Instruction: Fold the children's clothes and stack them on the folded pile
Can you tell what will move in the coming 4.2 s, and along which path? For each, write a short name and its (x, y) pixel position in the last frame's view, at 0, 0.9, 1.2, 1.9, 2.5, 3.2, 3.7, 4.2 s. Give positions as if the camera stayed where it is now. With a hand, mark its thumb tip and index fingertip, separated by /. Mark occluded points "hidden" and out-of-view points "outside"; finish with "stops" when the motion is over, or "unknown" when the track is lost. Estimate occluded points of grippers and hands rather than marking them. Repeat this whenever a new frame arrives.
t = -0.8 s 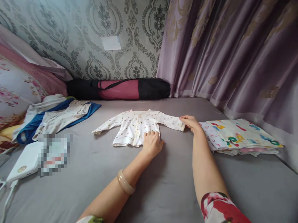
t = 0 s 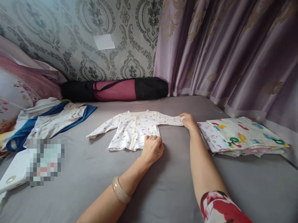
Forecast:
left hand: (160, 144)/(161, 145) (163, 142)/(160, 133) (163, 143)/(159, 134) (161, 139)/(160, 135) (127, 126)/(128, 125) unknown
right hand: (185, 121)/(179, 116) (151, 121)/(152, 116) (157, 119)/(159, 116) (160, 119)/(163, 114) (146, 127)/(149, 120) (147, 127)/(149, 121) (147, 127)/(149, 121) (129, 117)/(127, 116)

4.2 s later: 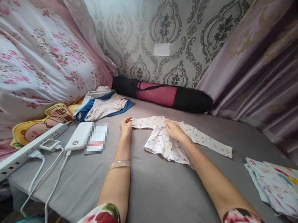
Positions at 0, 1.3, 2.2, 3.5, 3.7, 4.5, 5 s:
left hand: (132, 122)/(132, 118) (132, 124)/(129, 112) (133, 121)/(132, 118) (148, 142)/(147, 142) (148, 144)/(149, 138) (140, 142)/(141, 143) (162, 146)/(165, 146)
right hand: (167, 125)/(163, 122) (145, 121)/(153, 117) (177, 127)/(175, 124) (195, 160)/(196, 156) (195, 161)/(192, 152) (204, 165)/(201, 168) (172, 151)/(171, 152)

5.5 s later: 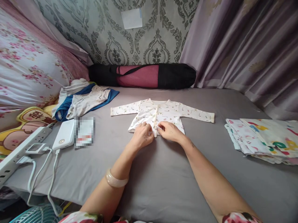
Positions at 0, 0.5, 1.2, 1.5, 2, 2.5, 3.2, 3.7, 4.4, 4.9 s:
left hand: (151, 133)/(151, 133) (154, 134)/(153, 135) (158, 133)/(157, 136) (152, 132)/(154, 135) (159, 131)/(159, 124) (158, 132)/(160, 125) (144, 118)/(144, 116) (132, 120)/(134, 125) (134, 125)/(134, 126) (134, 125)/(133, 127)
right hand: (160, 129)/(159, 130) (160, 122)/(166, 127) (160, 125)/(166, 130) (157, 132)/(164, 137) (165, 123)/(165, 116) (162, 113)/(167, 107) (165, 104)/(170, 100) (138, 110)/(137, 112) (137, 107)/(136, 109) (136, 121)/(140, 113)

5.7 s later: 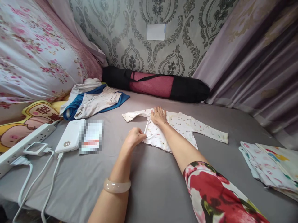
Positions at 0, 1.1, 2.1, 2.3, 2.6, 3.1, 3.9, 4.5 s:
left hand: (145, 138)/(143, 137) (145, 129)/(143, 132) (169, 147)/(168, 141) (169, 147)/(168, 141) (169, 145)/(168, 140) (170, 134)/(166, 137) (193, 128)/(193, 122) (195, 131)/(191, 119)
right hand: (152, 111)/(155, 108) (144, 160)/(139, 158) (187, 130)/(190, 125) (191, 129)/(193, 125) (204, 131)/(202, 128) (223, 138)/(225, 136) (222, 130)/(221, 129) (219, 123)/(218, 121)

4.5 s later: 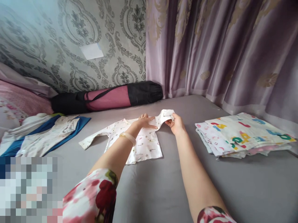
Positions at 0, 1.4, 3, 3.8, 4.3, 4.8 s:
left hand: (158, 128)/(155, 118) (134, 124)/(135, 121) unknown
right hand: (171, 114)/(169, 113) (168, 114)/(160, 114) (145, 130)/(147, 124) (144, 121)/(149, 117) (141, 121)/(145, 116) (141, 119)/(144, 115)

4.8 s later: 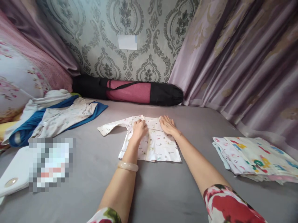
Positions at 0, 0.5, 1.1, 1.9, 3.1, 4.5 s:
left hand: (145, 125)/(146, 123) (135, 120)/(134, 118) (117, 116)/(118, 116) (112, 128)/(104, 127) (124, 106)/(124, 109) (135, 128)/(137, 119)
right hand: (160, 120)/(161, 117) (158, 121)/(161, 117) (152, 122)/(156, 117) (140, 124)/(138, 118) unknown

